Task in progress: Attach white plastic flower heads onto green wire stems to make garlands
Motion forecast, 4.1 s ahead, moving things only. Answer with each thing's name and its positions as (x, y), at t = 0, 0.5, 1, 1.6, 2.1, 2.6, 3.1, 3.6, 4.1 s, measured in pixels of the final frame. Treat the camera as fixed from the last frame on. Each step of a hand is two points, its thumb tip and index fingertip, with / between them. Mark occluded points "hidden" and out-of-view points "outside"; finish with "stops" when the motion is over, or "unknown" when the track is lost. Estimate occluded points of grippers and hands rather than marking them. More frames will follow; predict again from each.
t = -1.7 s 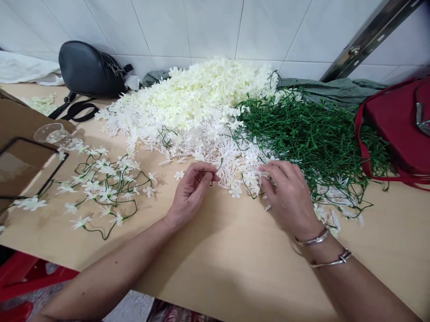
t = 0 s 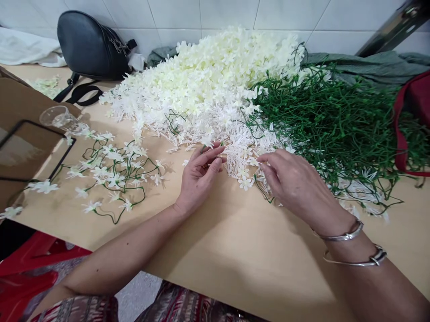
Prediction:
white plastic flower head: hidden hidden (235, 178) (238, 171) (237, 173) (242, 175) (244, 176) (257, 165) (257, 165)
left hand: (223, 160)/(227, 150) (221, 157)/(221, 146) (242, 172)/(247, 177) (234, 169)/(228, 167) (239, 170)/(232, 171) (245, 176)/(239, 174) (240, 175)/(240, 177) (215, 166)/(212, 163) (211, 162)/(211, 165)
right hand: (261, 167)/(253, 164) (267, 155)/(261, 161) (239, 184)/(234, 181) (250, 171)/(246, 170) (241, 176)/(242, 174) (240, 177)/(246, 165) (244, 176)/(244, 181) (253, 166)/(257, 170) (252, 165)/(256, 167)

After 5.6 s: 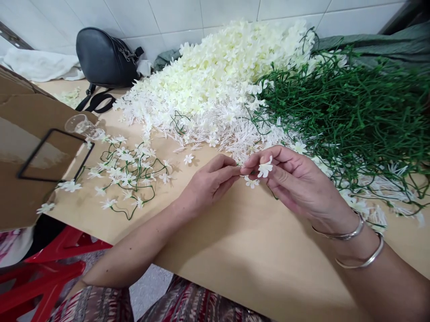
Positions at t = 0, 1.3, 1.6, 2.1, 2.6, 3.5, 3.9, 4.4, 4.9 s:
green wire stem: (239, 167) (241, 175) (243, 177) (236, 183) (236, 183) (229, 197) (229, 197) (228, 199) (153, 144)
white plastic flower head: hidden (229, 197) (230, 197) (228, 198) (227, 198) (235, 202) (235, 199) (236, 207) hidden
white plastic flower head: (265, 167) (250, 174) (250, 174) (243, 178) (244, 179) (250, 173) (249, 177) (245, 176) (144, 152)
left hand: (239, 177)/(246, 175) (245, 176)/(245, 181) (245, 176)/(244, 183) (247, 177)/(245, 184) (247, 179)/(245, 187) (247, 174)/(243, 186) (248, 177)/(243, 188) (244, 175)/(239, 184) (185, 136)/(214, 143)
right hand: (260, 166)/(259, 167) (243, 175)/(251, 176) (241, 176)/(249, 179) (237, 177)/(248, 176) (238, 179)/(247, 176) (242, 176)/(249, 172) (239, 178)/(248, 181) (242, 178)/(249, 175) (261, 161)/(263, 163)

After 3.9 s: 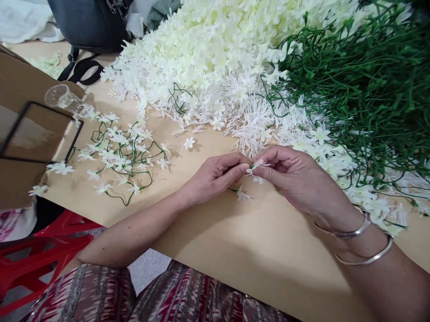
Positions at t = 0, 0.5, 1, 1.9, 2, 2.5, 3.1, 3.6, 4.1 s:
green wire stem: (233, 188) (233, 189) (147, 122) stops
white plastic flower head: (256, 166) (252, 164) (135, 132) stops
white plastic flower head: (258, 178) (258, 178) (258, 178) (255, 158) (254, 165) (232, 147) (234, 149) (246, 155) (248, 160)
left hand: (259, 167)/(249, 178) (254, 165)/(245, 174) (184, 114)/(219, 125) (252, 167)/(257, 151) (259, 171)/(260, 162) (246, 151)/(232, 152) (248, 153)/(236, 155) (251, 157)/(248, 153) (256, 163)/(258, 159)
right hand: (246, 168)/(256, 170) (252, 168)/(258, 165) (275, 148)/(276, 151) (256, 166)/(266, 160) (251, 169)/(263, 165) (269, 162)/(265, 162) (258, 166)/(249, 170) (256, 161)/(257, 162) (253, 168)/(249, 176)

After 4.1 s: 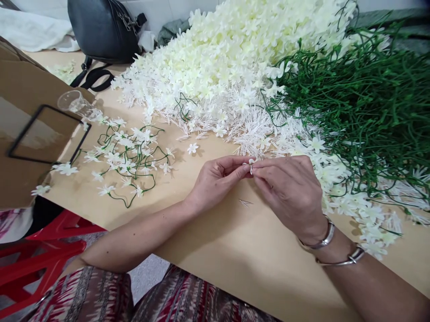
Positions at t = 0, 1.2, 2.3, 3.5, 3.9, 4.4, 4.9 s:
green wire stem: (278, 191) (278, 191) (251, 171) (222, 200) (223, 202) stops
white plastic flower head: (250, 165) (287, 154) (307, 139) (257, 179) (257, 178) (254, 178) (250, 176)
left hand: (258, 168)/(259, 164) (250, 167)/(252, 159) (252, 149)/(248, 151) (247, 176)/(242, 177) (249, 179)/(245, 179) (254, 181)/(246, 182) (249, 177)/(242, 180)
right hand: (254, 173)/(250, 181) (286, 157)/(287, 158) (295, 142)/(303, 146) (251, 180)/(255, 181) (251, 180)/(253, 180) (248, 179)/(253, 180) (244, 176)/(248, 176)

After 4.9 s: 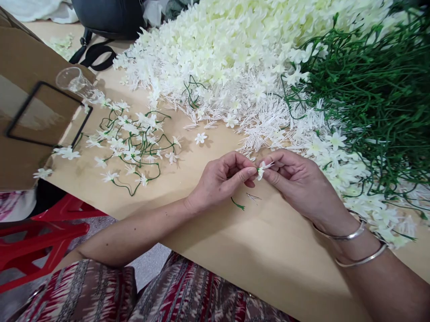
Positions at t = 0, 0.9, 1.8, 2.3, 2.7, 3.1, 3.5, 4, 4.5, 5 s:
green wire stem: (233, 198) (233, 196) (236, 176) (239, 170) (245, 177) (243, 216) stops
white plastic flower head: (262, 169) (263, 169) (247, 142) (243, 132) (249, 141) (269, 196) stops
white plastic flower head: hidden hidden (251, 161) (251, 161) (251, 161) (251, 161) (255, 159) (264, 167) (261, 173) (262, 170)
left hand: (263, 171)/(252, 173) (265, 170)/(252, 174) (242, 151)/(237, 142) (242, 148)/(230, 149) (247, 165)/(250, 163) (249, 168)/(252, 157) (252, 160)/(250, 158) (267, 167)/(262, 164) (270, 179)/(257, 172) (272, 180)/(251, 172)
right hand: (255, 169)/(259, 170) (254, 171)/(260, 169) (252, 194)/(258, 201) (263, 171)/(267, 177) (274, 160)/(280, 166) (299, 138)/(310, 141) (275, 159)/(276, 159) (261, 169)/(271, 167) (261, 173)/(260, 153) (260, 169)/(265, 169)

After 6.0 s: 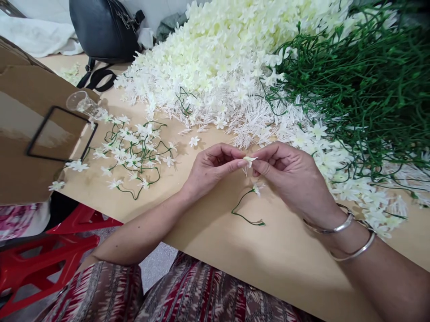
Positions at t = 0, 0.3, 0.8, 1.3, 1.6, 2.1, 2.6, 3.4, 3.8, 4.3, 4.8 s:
green wire stem: (237, 210) (237, 210) (237, 210) (237, 210) (237, 210) (257, 200) (261, 192) (235, 186) stops
white plastic flower head: (257, 189) (257, 189) (257, 189) (257, 189) (257, 189) (269, 184) (279, 180) (252, 202) (248, 200) stops
white plastic flower head: (249, 161) (250, 159) (249, 158) (248, 162) (272, 143) (282, 135) (281, 136) (257, 163) (255, 166) (251, 168) (248, 167)
left hand: (255, 167)/(243, 160) (253, 162)/(245, 162) (252, 161)/(243, 161) (249, 165)/(250, 161) (259, 190)/(256, 175) (261, 209)/(252, 209) (263, 213)/(259, 209) (252, 165)/(249, 168) (251, 165)/(248, 167) (250, 168)/(246, 171) (251, 167)/(245, 171)
right hand: (245, 162)/(251, 162) (247, 159)/(254, 160) (246, 159)/(254, 159) (248, 164)/(247, 159) (271, 141)/(276, 145) (279, 133)/(289, 136) (277, 134)/(286, 136) (253, 160)/(258, 161) (250, 165)/(259, 164) (245, 168)/(253, 168) (242, 167)/(250, 168)

